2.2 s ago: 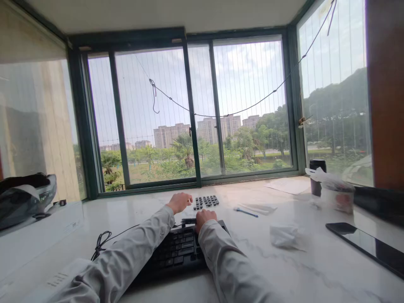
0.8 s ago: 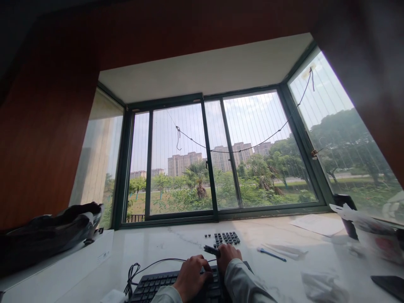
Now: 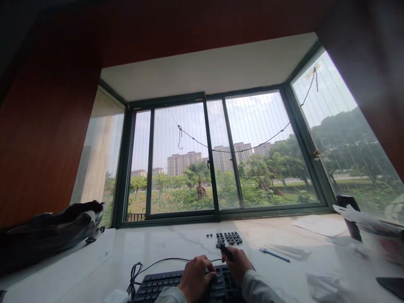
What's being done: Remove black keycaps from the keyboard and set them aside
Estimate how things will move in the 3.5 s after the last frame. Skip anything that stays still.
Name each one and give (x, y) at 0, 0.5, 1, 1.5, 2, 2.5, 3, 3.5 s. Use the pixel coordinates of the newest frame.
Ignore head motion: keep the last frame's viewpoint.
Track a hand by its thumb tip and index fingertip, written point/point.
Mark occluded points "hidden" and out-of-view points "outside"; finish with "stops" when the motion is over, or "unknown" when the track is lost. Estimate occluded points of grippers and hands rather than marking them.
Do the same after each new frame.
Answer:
black keycap puller: (226, 251) (228, 251) (231, 248) (234, 245) (237, 242) (240, 239) (237, 240) (233, 240)
right hand: (226, 254)/(222, 260) (226, 252)/(223, 259) (225, 246)/(224, 258) unknown

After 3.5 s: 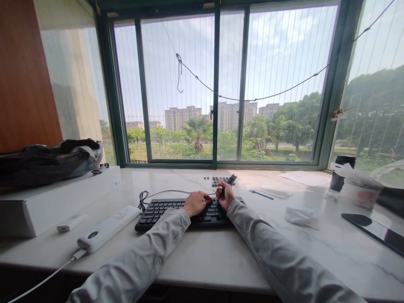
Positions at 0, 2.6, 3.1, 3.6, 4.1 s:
black keycap puller: (230, 182) hidden hidden (226, 178) (209, 192)
left hand: (210, 202)/(212, 201) (210, 202)/(211, 202) (210, 202)/(210, 203) (208, 195)/(209, 194) (206, 194)/(207, 195)

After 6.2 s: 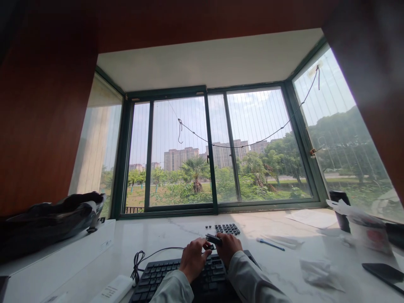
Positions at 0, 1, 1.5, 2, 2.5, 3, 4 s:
black keycap puller: (214, 240) (222, 247) (221, 251) (221, 254) stops
right hand: (215, 240)/(216, 243) (222, 241)/(224, 249) (221, 246)/(222, 249) (219, 250)/(219, 252) stops

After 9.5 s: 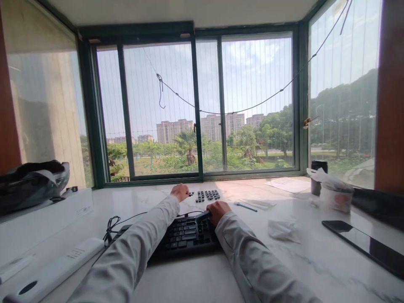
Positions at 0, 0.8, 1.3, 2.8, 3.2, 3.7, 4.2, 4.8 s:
black keycap puller: (203, 216) (200, 219) (201, 220) hidden (212, 197) (209, 199) stops
left hand: (188, 196)/(188, 197) (191, 196)/(191, 195) (190, 196)/(190, 195) (193, 220)/(192, 220) (193, 224)/(192, 223) (194, 225)/(193, 224) stops

